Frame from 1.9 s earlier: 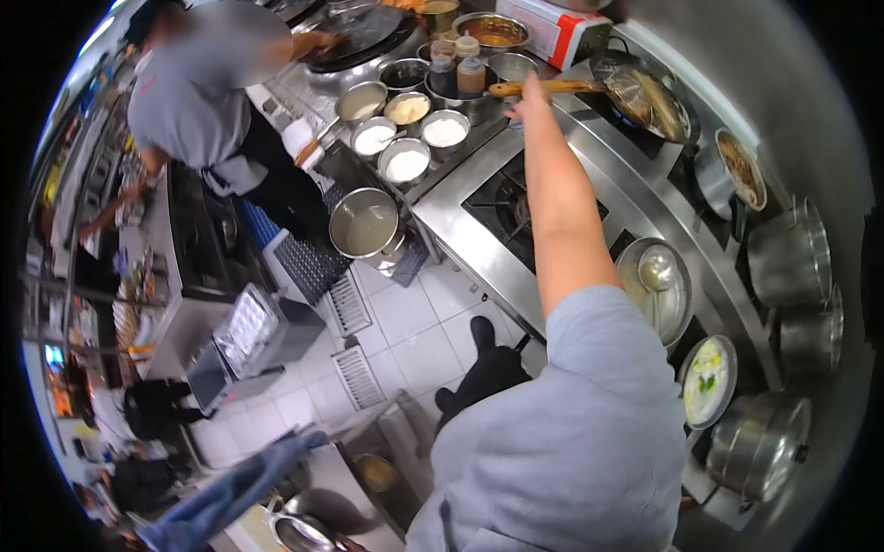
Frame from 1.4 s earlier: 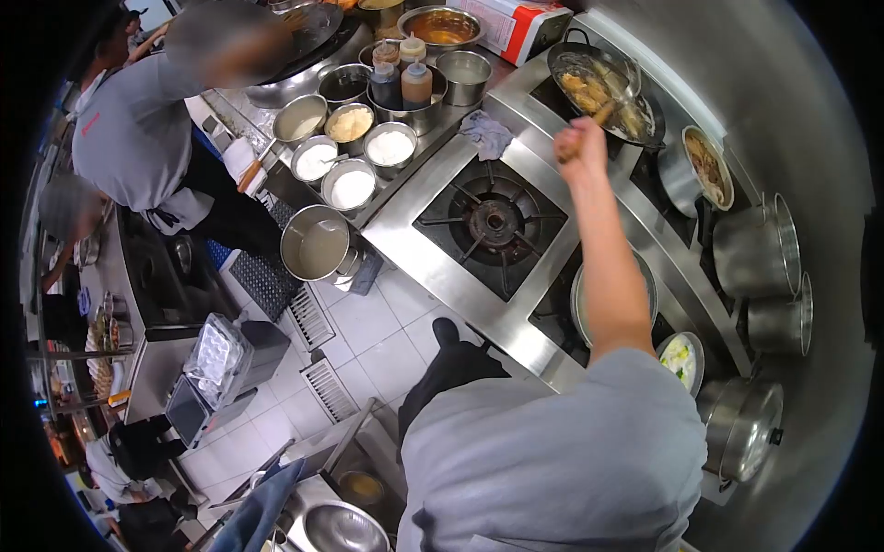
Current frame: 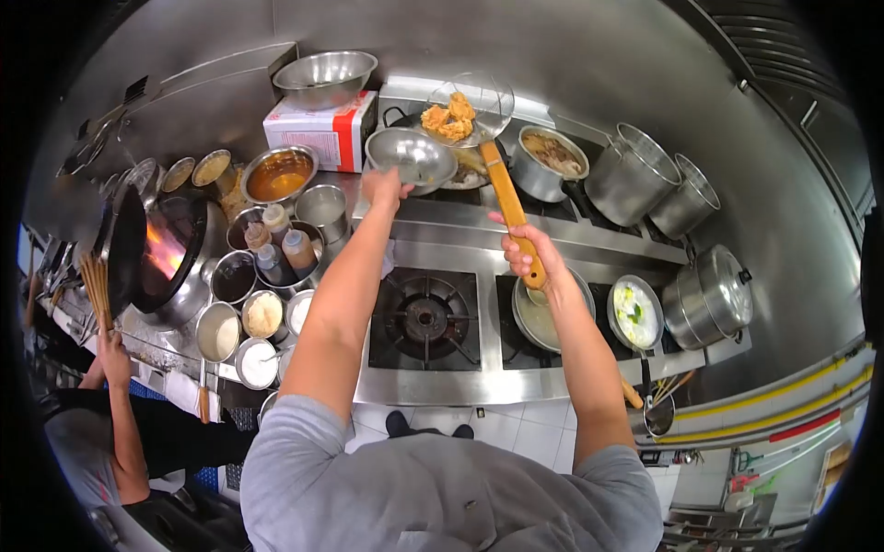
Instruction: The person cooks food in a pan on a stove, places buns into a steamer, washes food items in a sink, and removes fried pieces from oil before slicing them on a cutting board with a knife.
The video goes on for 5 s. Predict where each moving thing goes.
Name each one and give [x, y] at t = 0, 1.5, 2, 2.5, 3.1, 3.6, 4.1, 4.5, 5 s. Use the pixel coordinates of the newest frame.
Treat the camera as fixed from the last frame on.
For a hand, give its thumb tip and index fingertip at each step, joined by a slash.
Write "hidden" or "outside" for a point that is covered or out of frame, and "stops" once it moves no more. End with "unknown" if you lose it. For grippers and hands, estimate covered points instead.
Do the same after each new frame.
steel mixing bowl: [410, 159] hidden outside outside hidden hidden hidden hidden hidden
clear plastic bag of food: hidden hidden outside outside outside outside [738, 513] [752, 516] [757, 527]

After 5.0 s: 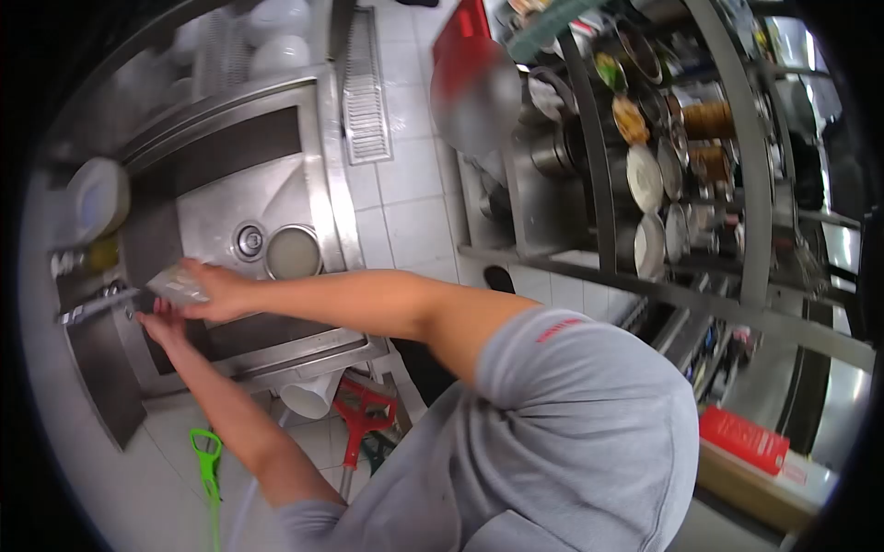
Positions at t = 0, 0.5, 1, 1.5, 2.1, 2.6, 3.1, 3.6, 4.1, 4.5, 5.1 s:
clear plastic bag of food: [178, 286] [170, 276] [164, 304] [177, 263] [232, 203] [387, 136] [399, 120] [316, 161] [165, 303] [178, 279] [186, 255]
left hand: [135, 308]/[157, 290] [179, 270]/[164, 271] [139, 296]/[145, 294] [133, 265]/[154, 241] [142, 282]/[155, 263] [176, 321]/[170, 313] [169, 300]/[166, 291] [236, 258]/[220, 231] [191, 311]/[160, 319] [196, 307]/[164, 302] [204, 247]/[176, 252]
right hand: [193, 316]/[191, 260] [284, 252]/[265, 242] [531, 144]/[527, 143] [171, 258]/[183, 231] [242, 239]/[236, 185] [382, 176]/[383, 132] [395, 161]/[400, 115] [307, 192]/[304, 148] [146, 287]/[148, 274] [176, 259]/[179, 251] [171, 248]/[182, 241]

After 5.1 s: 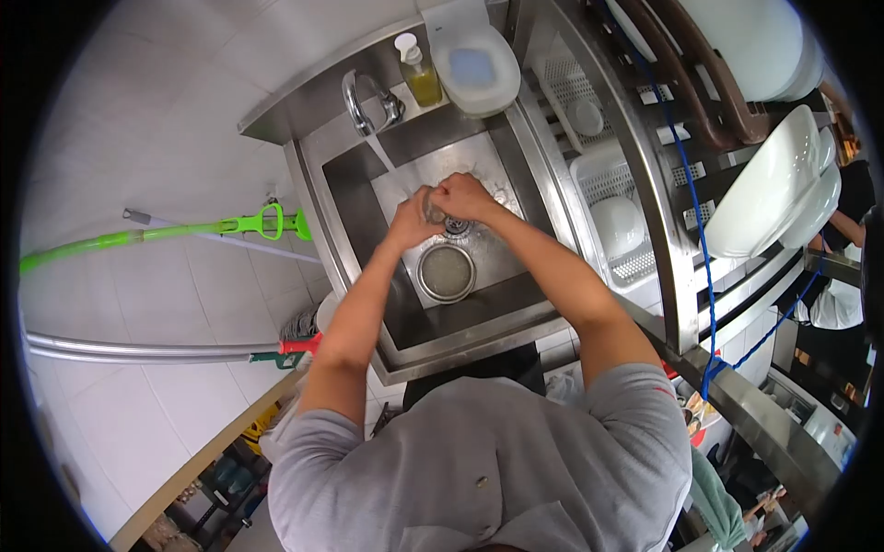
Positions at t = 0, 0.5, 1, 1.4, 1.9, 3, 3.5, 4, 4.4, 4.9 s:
clear plastic bag of food: [432, 207] [413, 206] [416, 186] [413, 174] [409, 181] hidden hidden hidden hidden hidden
left hand: [442, 230]/[433, 194] [415, 192]/[408, 189] [439, 211]/[422, 201] [421, 181]/[418, 168] [414, 183]/[426, 183] [439, 224]/[431, 218] [439, 486]/[442, 474] outside outside outside
right hand: [436, 195]/[445, 198] [461, 221]/[463, 227] [443, 200]/[432, 203] [445, 180]/[447, 184] [408, 201]/[416, 204] [501, 442]/[500, 442] [423, 513]/[424, 511] [420, 541]/[421, 540] [417, 550]/[417, 548] outside

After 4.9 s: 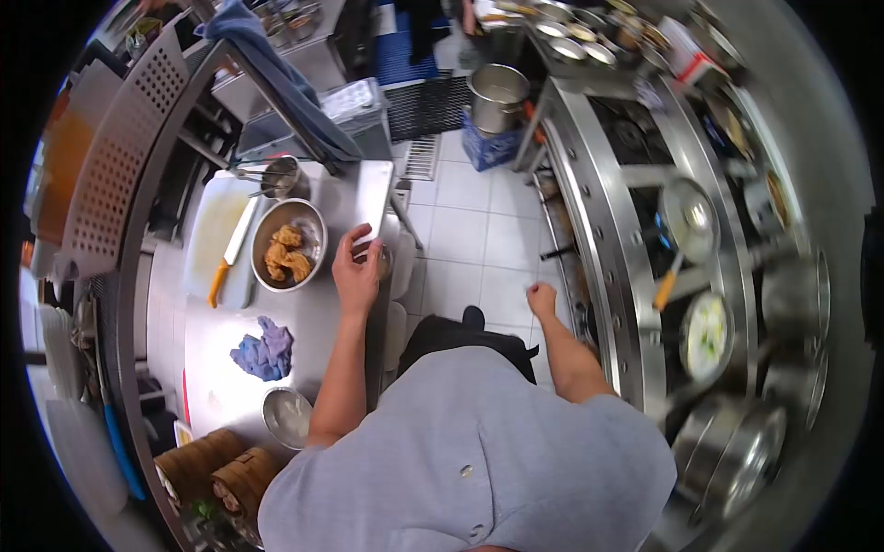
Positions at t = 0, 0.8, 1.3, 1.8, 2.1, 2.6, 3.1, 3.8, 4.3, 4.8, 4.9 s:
long blue towel: [283, 83] [249, 94] [275, 157] [245, 89] [215, 128] stops
small white square dish: hidden hidden hidden hidden hidden hidden hidden [138, 306] [127, 280] stops
left hand: [377, 242]/[368, 229] [325, 86]/[320, 93] [316, 101]/[322, 122] [238, 109]/[242, 121] [186, 151]/[185, 161] [153, 199]/[159, 208] [158, 216]/[167, 221] [165, 245]/[177, 240] [166, 202]/[178, 198] [176, 190]/[186, 183] [171, 198]/[182, 190]
right hand: [529, 289]/[531, 292] [334, 65]/[330, 56] [192, 101]/[181, 100] [175, 122]/[171, 128] [162, 127]/[159, 134] [45, 245]/[39, 252] unknown

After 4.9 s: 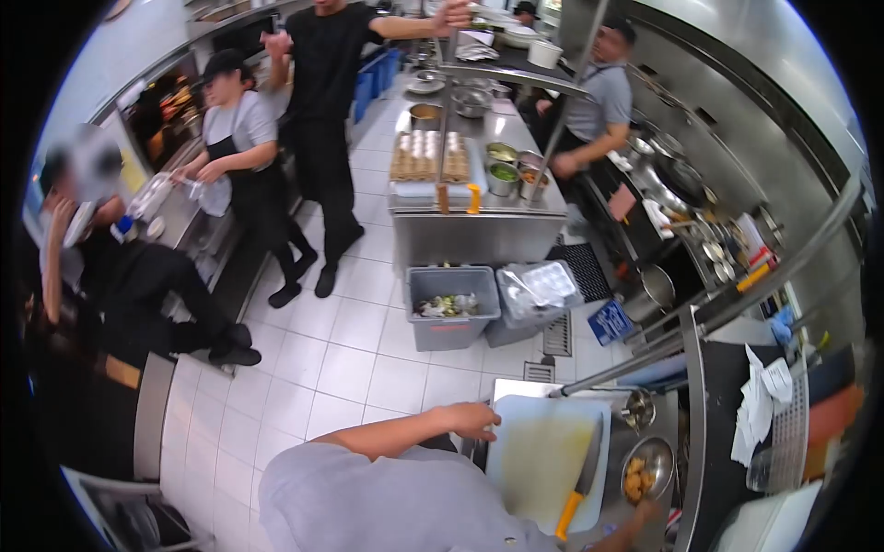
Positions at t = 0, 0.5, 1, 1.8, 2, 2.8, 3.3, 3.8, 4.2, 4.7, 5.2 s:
knife with orange handle: [584, 479] [584, 479] [584, 479] [584, 479] [584, 479] [584, 479] [584, 479] [584, 479] [584, 479] [590, 471] [538, 525]
fried chicken piece: hidden hidden hidden hidden [591, 477] [535, 461] [541, 456] [547, 450] stops
large fried chicken piece: hidden hidden hidden hidden hidden [637, 495] [543, 492] stops
fried chicken piece: hidden hidden hidden hidden hidden [622, 483] [622, 483] [621, 476] [592, 485] [572, 470] [572, 470]
left hand: [493, 438]/[496, 422] [478, 432]/[481, 416] [418, 441]/[413, 427] [452, 452]/[456, 437] [503, 468]/[518, 447] [525, 468]/[557, 444] [524, 487]/[556, 478] [528, 496]/[551, 491] [547, 485]/[573, 475] [534, 495]/[559, 489] [660, 465]/[683, 451]
right hand: [653, 491]/[653, 499] [652, 465]/[660, 466] [510, 391]/[519, 376] [637, 458]/[652, 453] [588, 484]/[602, 478] [621, 495]/[636, 489] [587, 479]/[608, 479] [624, 470]/[630, 479] [589, 482]/[598, 485] [566, 508]/[583, 496] [503, 543]/[508, 547]

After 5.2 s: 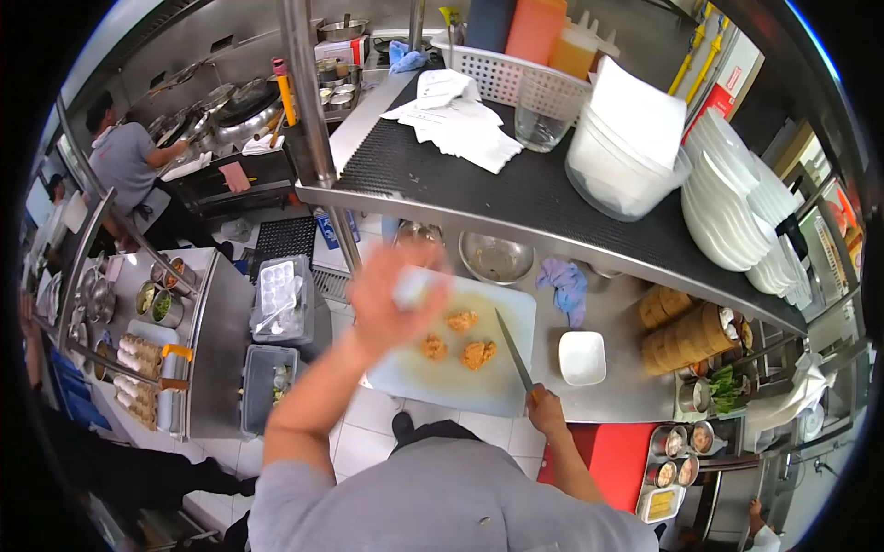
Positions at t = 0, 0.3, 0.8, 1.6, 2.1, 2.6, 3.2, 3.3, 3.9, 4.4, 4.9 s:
knife with orange handle: [517, 359] [517, 357] [514, 350] [518, 353] [526, 379] [518, 386] [510, 379] [504, 367] [496, 356] [499, 356] [504, 354]
large fried chicken piece: [478, 355] [478, 355] [478, 355] [478, 355] [496, 366] [496, 366] [496, 364] [496, 363] [464, 369] [486, 369] [475, 372]
left hand: [456, 278]/[447, 251] [433, 102]/[440, 66] [436, 84]/[444, 73] [482, 351]/[479, 334] [488, 356]/[499, 356] [492, 368]/[502, 354] [488, 369]/[499, 354] [489, 369]/[500, 354] [454, 377]/[460, 362] [492, 370]/[496, 356] [482, 368]/[483, 353]
right hand: [531, 395]/[536, 391] [526, 393]/[532, 385] [526, 388]/[532, 380] [521, 392]/[528, 390] [522, 413]/[528, 414] [518, 414]/[520, 417] [511, 408]/[513, 412] [505, 396]/[506, 399] [501, 399]/[505, 396] [513, 397]/[517, 395] [515, 388]/[521, 386]

